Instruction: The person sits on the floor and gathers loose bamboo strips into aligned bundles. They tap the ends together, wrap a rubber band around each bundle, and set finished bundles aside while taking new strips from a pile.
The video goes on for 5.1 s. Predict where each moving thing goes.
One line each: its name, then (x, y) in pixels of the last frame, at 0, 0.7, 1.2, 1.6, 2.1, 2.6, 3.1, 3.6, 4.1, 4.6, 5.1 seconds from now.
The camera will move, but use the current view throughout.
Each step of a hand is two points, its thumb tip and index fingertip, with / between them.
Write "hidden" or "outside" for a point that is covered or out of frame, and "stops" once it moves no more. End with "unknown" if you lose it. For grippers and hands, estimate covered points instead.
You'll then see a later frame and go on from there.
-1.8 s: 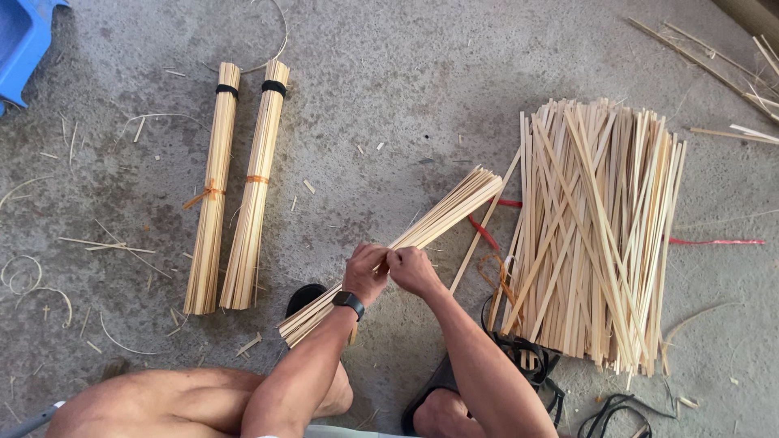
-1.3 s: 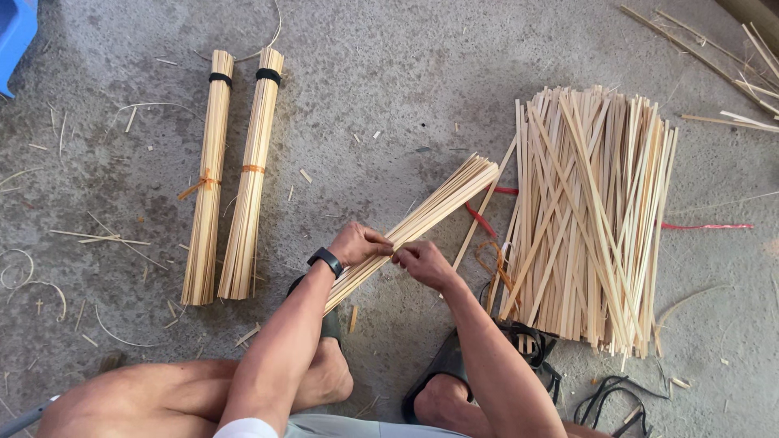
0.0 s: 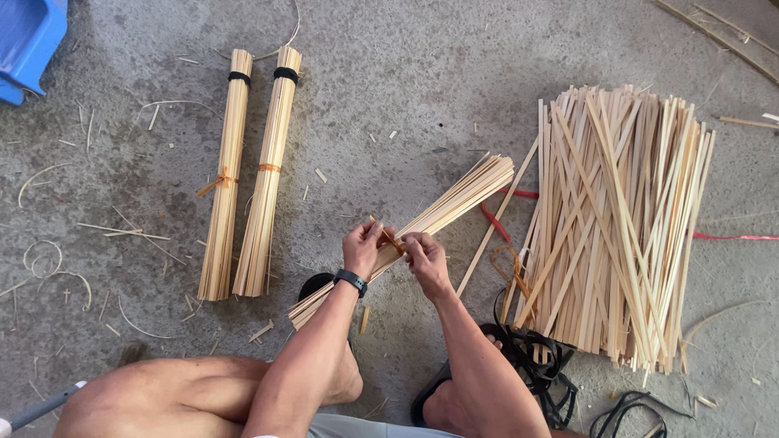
bundle of bamboo strips: (402, 243) (404, 246) (405, 248) (405, 248) (405, 250) (402, 251) (403, 252) (403, 251) (410, 244) (513, 182) (449, 173)
orange tie string: (392, 240) (403, 244) (409, 247) (409, 246) (407, 258) (406, 257) (405, 257) (401, 253) (407, 245) (426, 239) hidden
left hand: (381, 219)/(385, 221) (399, 232)/(400, 231) (411, 249)/(414, 246) (416, 252)/(413, 250) (411, 256)/(406, 249) (407, 255)/(410, 251) (400, 252)/(405, 250) (393, 248)/(389, 248) (397, 280)/(391, 255) (438, 244)/(435, 221) (455, 230)/(456, 181)
right hand: (410, 237)/(403, 243) (393, 246)/(397, 243) (413, 241)/(407, 255) (412, 241)/(414, 246) (410, 264)/(409, 264) (411, 251)/(405, 246) (410, 256)/(405, 255) (415, 261)/(416, 258) (457, 227)/(458, 227) (516, 186)/(531, 152) (411, 197)/(445, 139)

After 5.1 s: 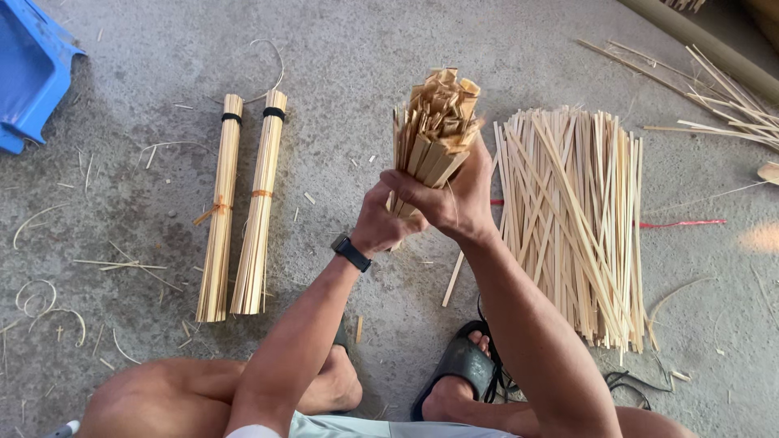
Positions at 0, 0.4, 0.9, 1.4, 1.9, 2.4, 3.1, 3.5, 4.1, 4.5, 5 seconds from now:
bundle of bamboo strips: (420, 164) (429, 165) (419, 177) (417, 175) (416, 158) (414, 158) (409, 147) (401, 219) (312, 291) (329, 290) (334, 299)
orange tie string: hidden hidden hidden hidden hidden hidden hidden (331, 247) (303, 290) (290, 309) (302, 318)
black rubber strip: (500, 371) (500, 371) (500, 371) (500, 371) (500, 371) (500, 371) (500, 371) (500, 371) (500, 371) (492, 232) (436, 237)
left hand: (432, 219)/(428, 178) (453, 189)/(445, 144) (457, 180)/(442, 141) (456, 178)/(448, 133) (446, 170)/(429, 147) (444, 175)/(420, 142) (449, 167)/(431, 131) (452, 217)/(444, 190) (387, 268)/(383, 255) (402, 263)/(396, 253) (408, 265)/(405, 229)
right hand: (391, 173)/(413, 129) (395, 170)/(420, 119) (393, 150)/(419, 114) (385, 150)/(412, 114) (388, 135)/(412, 99) (386, 140)/(411, 108) (368, 120)/(405, 74) (495, 153)/(510, 148) (502, 253)/(501, 262) (450, 267)/(450, 272) (414, 256)/(417, 273)

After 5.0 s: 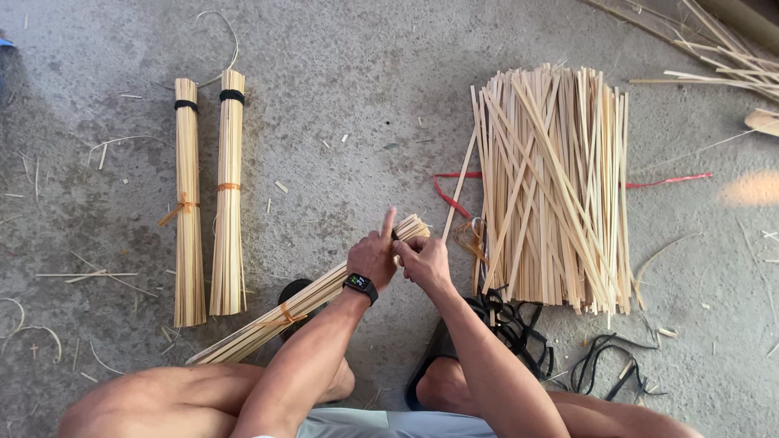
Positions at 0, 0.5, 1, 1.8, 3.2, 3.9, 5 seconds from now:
bundle of bamboo strips: (316, 292) (314, 292) (318, 288) (317, 278) (314, 283) (297, 265) (329, 286)
orange tie string: (284, 315) (275, 316) (286, 306) (286, 299) (263, 305) (260, 285) (290, 297)
black rubber strip: (399, 240) (381, 257) (379, 265) (366, 265) (316, 288) (85, 356) (291, 297)
left hand: (391, 250)/(384, 212) (390, 256)/(389, 236) (396, 245)/(389, 232) (396, 232)/(385, 223) (398, 261)/(389, 226) (387, 214)/(379, 173) (420, 261)/(420, 226)
right hand: (395, 242)/(400, 258) (416, 258)/(412, 260) (425, 281)/(435, 287) (440, 293)/(447, 299) (437, 256)/(445, 281) (406, 289)/(399, 286) (423, 264)/(425, 263)

